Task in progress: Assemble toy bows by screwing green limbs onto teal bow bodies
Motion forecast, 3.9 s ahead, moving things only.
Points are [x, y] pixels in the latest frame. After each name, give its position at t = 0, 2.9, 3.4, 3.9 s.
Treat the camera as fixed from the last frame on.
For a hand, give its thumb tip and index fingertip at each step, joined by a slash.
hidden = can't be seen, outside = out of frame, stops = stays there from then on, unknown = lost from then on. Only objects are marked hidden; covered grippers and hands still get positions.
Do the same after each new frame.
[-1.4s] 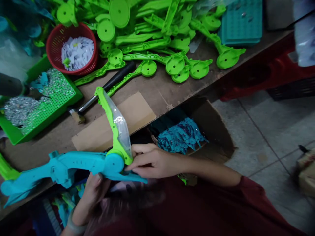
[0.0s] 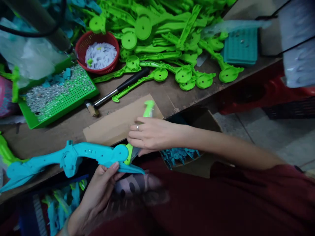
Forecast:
grey electric screwdriver: [38, 23] [82, 102] [71, 60] [65, 37]
right hand: [136, 153]/[133, 141] [3, 140]/[8, 118] unknown

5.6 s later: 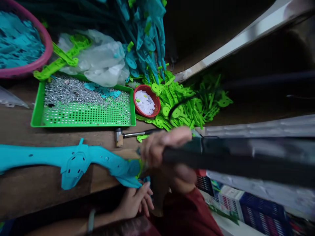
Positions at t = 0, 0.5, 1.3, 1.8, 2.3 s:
grey electric screwdriver: [231, 159] [160, 98] [248, 93] [165, 97] [163, 100]
right hand: [166, 156]/[150, 142] [130, 106]/[133, 98] [167, 92]/[164, 72] [135, 102]/[137, 95] [136, 102]/[137, 97]

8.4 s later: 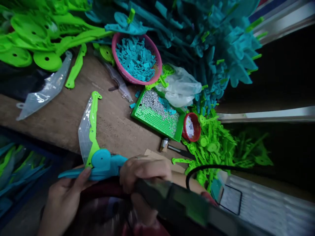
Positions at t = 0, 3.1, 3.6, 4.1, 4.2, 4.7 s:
teal toy bow with green limbs: [114, 165] hidden hidden [150, 180] [115, 169] [98, 165]
grey electric screwdriver: [190, 210] [244, 128] [206, 104] [259, 141] [226, 219] [282, 221]
right hand: [141, 205]/[145, 191] [180, 122]/[182, 107] [175, 100]/[179, 94] [187, 130]/[199, 117] unknown

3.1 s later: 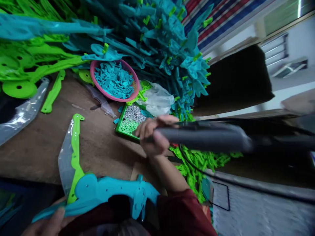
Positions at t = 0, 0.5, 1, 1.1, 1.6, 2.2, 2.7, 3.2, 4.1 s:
teal toy bow with green limbs: hidden hidden [139, 198] [101, 194] [80, 195] [136, 210] [148, 198] [145, 192] [124, 186]
grey electric screwdriver: [202, 137] [177, 117] [211, 148] [197, 226] [228, 217] [287, 200] [288, 196] stops
small hammer with black handle: [156, 162] [156, 162] [156, 162] [156, 162] [156, 162] [161, 158] [164, 157] [176, 179] [113, 172]
right hand: [152, 139]/[152, 126] [151, 116]/[154, 110] [157, 147]/[163, 135] unknown

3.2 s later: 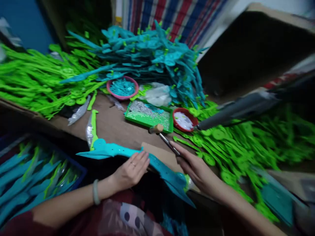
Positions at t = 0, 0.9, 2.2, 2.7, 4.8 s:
teal toy bow with green limbs: [147, 158] [131, 154] [149, 157] [137, 153] [143, 151]
small hammer with black handle: [169, 143] [119, 129] [215, 173] [230, 214] [154, 133]
left hand: [145, 169]/[149, 160] [138, 170]/[145, 164] [159, 163]/[153, 151] [154, 164]/[151, 154] [148, 163]/[154, 151]
right hand: [178, 154]/[169, 139] [118, 141]/[107, 130] [226, 189]/[222, 174] outside/[229, 224] unknown

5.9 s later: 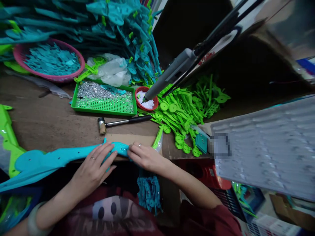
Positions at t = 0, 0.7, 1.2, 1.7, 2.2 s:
teal toy bow with green limbs: [107, 149] [101, 161] hidden hidden hidden
left hand: [110, 163]/[116, 153] [98, 174]/[107, 152] unknown
right hand: [131, 156]/[128, 153] [160, 174]/[163, 157] unknown

